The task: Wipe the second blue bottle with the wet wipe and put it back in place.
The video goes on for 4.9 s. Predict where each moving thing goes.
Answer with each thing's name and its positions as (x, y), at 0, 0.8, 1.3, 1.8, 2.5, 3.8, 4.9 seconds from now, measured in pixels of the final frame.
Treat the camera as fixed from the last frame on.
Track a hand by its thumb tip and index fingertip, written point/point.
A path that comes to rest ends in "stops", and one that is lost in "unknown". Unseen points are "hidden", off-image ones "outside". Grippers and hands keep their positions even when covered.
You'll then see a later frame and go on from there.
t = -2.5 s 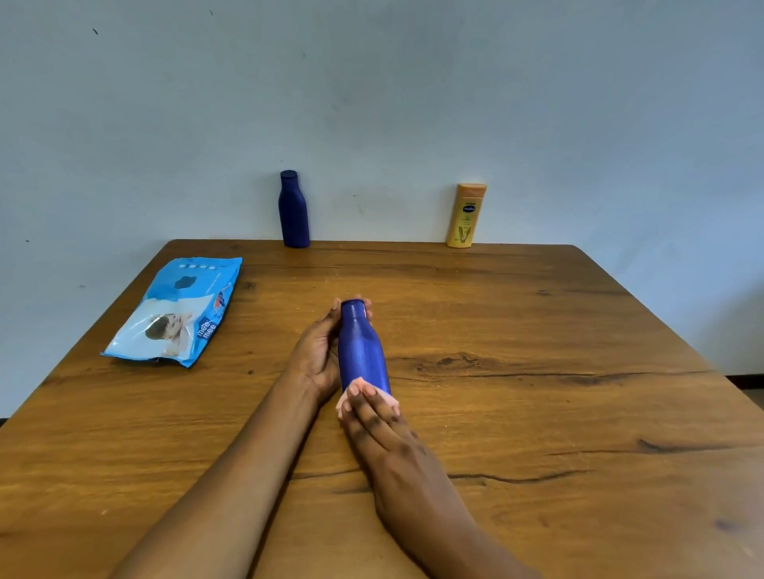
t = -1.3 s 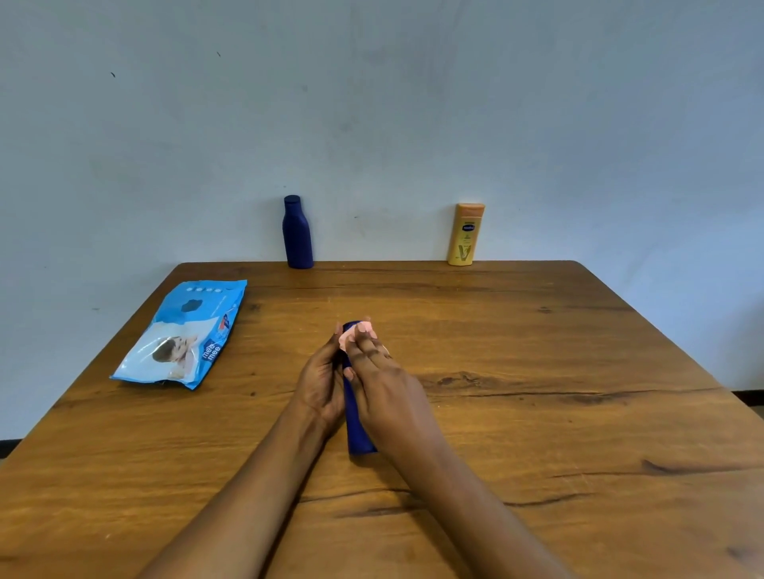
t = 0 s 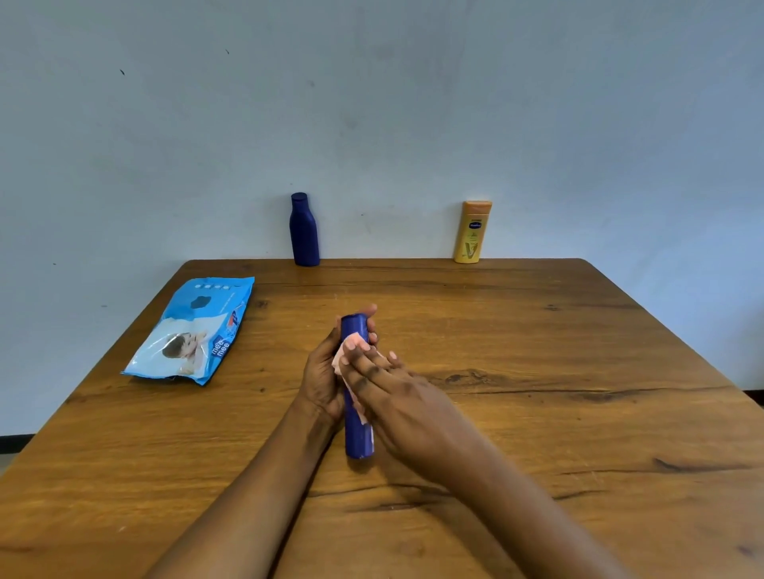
pink wet wipe: (352, 356) (351, 365) (347, 386) (344, 407) (349, 364) (343, 333) (358, 312)
left hand: (353, 318)/(378, 311) (362, 320)/(393, 320) unknown
right hand: (356, 393)/(336, 343) (363, 391)/(339, 365) unknown

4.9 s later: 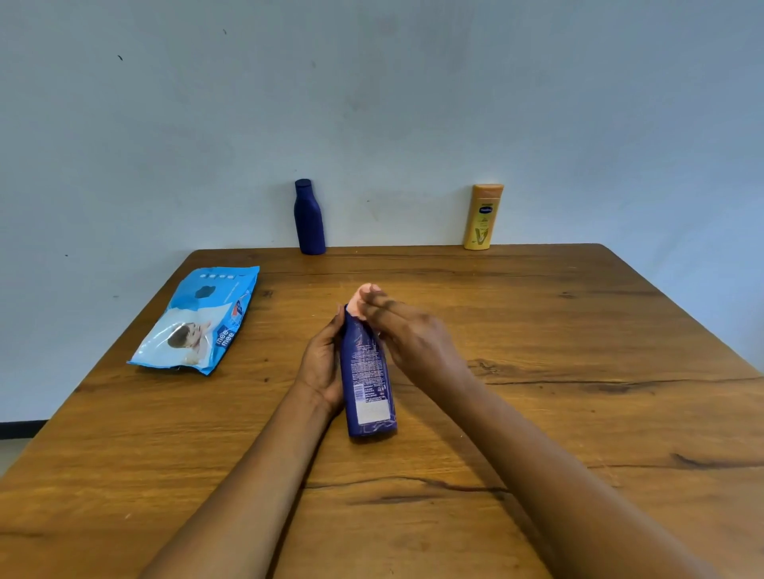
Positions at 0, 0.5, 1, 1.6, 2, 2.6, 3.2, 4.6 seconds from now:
dark blue lotion bottle: (365, 372) (353, 376) (352, 377) (357, 359) (363, 376) (362, 364) (353, 345) (359, 360)
pink wet wipe: (361, 301) (346, 311) (345, 309) (346, 380) (347, 338) (351, 409) (347, 358) (369, 394)
left hand: (348, 309)/(376, 307) (347, 315)/(371, 301) (349, 317)/(371, 302) (337, 310)/(362, 301) (344, 308)/(371, 305) (342, 311)/(365, 304) (334, 308)/(360, 302) (332, 308)/(356, 300)
right hand: (379, 335)/(364, 301) (333, 356)/(337, 309) (341, 347)/(340, 307) (353, 447)/(336, 399) (366, 363)/(351, 338) (364, 453)/(347, 410) (350, 400)/(343, 360) (374, 442)/(355, 393)

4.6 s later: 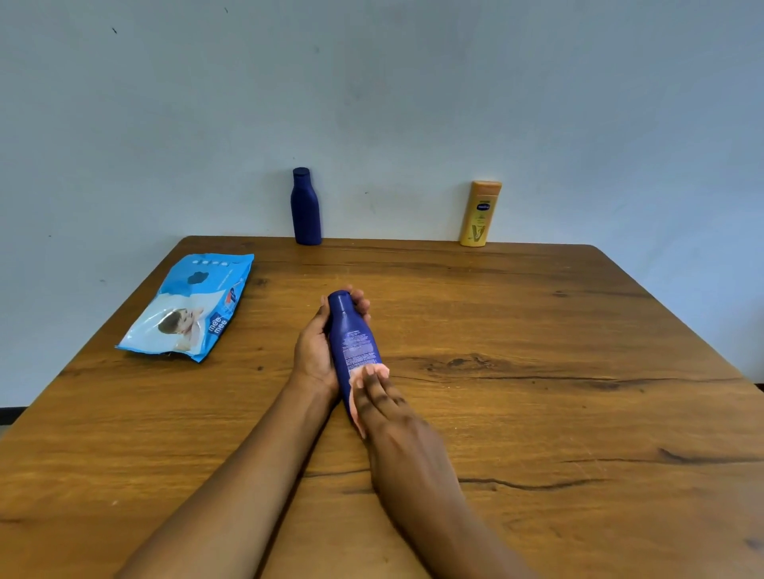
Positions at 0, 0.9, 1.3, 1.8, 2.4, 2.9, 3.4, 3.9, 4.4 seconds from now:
dark blue lotion bottle: (355, 351) (354, 352) (351, 353) (347, 353) (362, 362) (351, 362) (335, 366) (345, 358) (341, 358)
pink wet wipe: (365, 384) (360, 402) (365, 394) (373, 361) (435, 341) (356, 331) (342, 378) (354, 315) (355, 350)
right hand: (370, 432)/(351, 383) (372, 453)/(347, 420) (371, 445)/(351, 411) (381, 399)/(368, 360) (445, 366)/(430, 328) (353, 367)/(338, 326) (355, 407)/(338, 347) (356, 342)/(354, 292) (359, 389)/(348, 334)

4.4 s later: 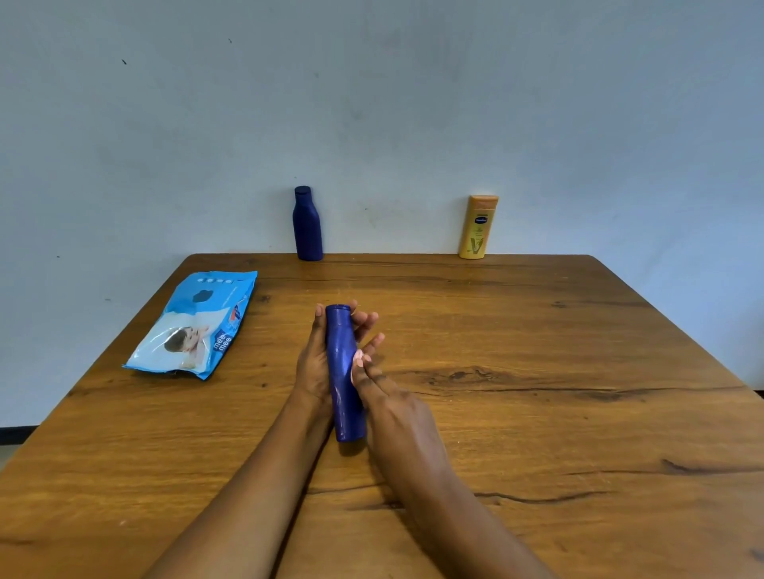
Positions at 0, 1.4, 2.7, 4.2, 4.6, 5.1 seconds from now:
dark blue lotion bottle: (344, 374) (346, 361) (339, 342) (343, 355) (359, 366) (423, 412)
pink wet wipe: (357, 365) (360, 381) (340, 321) (347, 335) (411, 409) (475, 334)
left hand: (322, 305)/(360, 306) (323, 308)/(348, 314) (328, 308)/(355, 309) (324, 309)/(351, 311) (331, 299)/(347, 294) (443, 387)/(432, 327)
right hand: (361, 405)/(350, 350) (344, 434)/(345, 384) (336, 359)/(332, 311) (339, 393)/(331, 343) (419, 424)/(396, 412) (492, 360)/(482, 304)

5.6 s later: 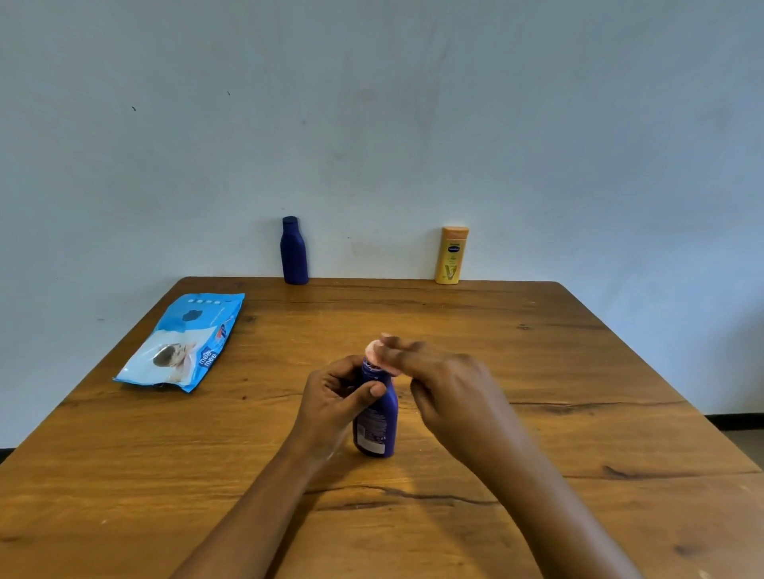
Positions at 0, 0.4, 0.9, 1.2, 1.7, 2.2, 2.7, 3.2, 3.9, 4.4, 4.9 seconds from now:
dark blue lotion bottle: (376, 413) (377, 413) (380, 418) (380, 415) (381, 414) (382, 414) (382, 413) (382, 415) (381, 419) (382, 419) (352, 393)
pink wet wipe: (378, 355) (375, 358) (376, 354) (398, 357) (395, 355) (391, 331) (393, 334) (367, 350) (361, 363) (368, 364) (414, 380)
left hand: (387, 378)/(391, 362) (386, 386)/(394, 365) (389, 382)/(397, 363) (392, 381)/(401, 364) (394, 383)/(401, 366) (392, 385)/(401, 364) (392, 386)/(400, 366) (391, 386)/(397, 367) (390, 387)/(396, 364) (389, 392)/(398, 371) (341, 360)/(323, 332)
right hand: (404, 373)/(371, 330) (409, 404)/(377, 360) (407, 387)/(380, 357) (429, 387)/(398, 358) (424, 380)/(391, 355) (425, 362)/(390, 327) (427, 365)/(394, 334) (394, 376)/(367, 346) (390, 400)/(363, 371) (390, 410)/(361, 373) (425, 378)/(411, 360)

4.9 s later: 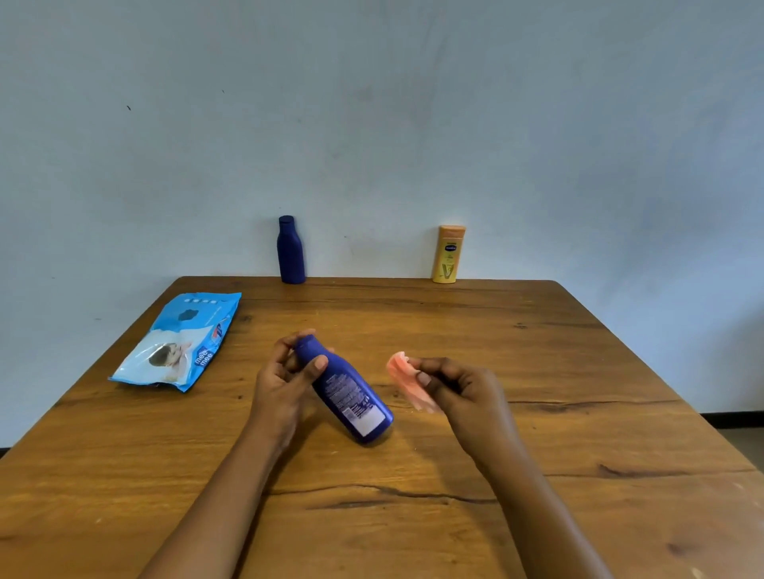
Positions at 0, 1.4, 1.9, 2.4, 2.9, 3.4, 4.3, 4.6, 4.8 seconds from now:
dark blue lotion bottle: (346, 393) (366, 377) (352, 388) (351, 382) (351, 390) (349, 393) (348, 387) (345, 395) (349, 384)
pink wet wipe: (408, 380) (415, 339) (358, 346) (353, 328) (349, 353) (354, 344) (354, 338) (356, 344) (351, 337)
left hand: (335, 359)/(317, 332) (385, 380)/(380, 333) (371, 374)/(372, 335) (366, 370)/(373, 332) (363, 372)/(371, 342) (366, 373)/(374, 341) (365, 369)/(375, 338) stops
right hand: (419, 378)/(405, 359) (430, 339)/(425, 314) (381, 381)/(354, 350) (358, 363)/(349, 331) (352, 388)/(340, 359) (358, 369)/(346, 342) (356, 362)/(348, 330) (355, 381)/(350, 344) (350, 349)/(346, 318)

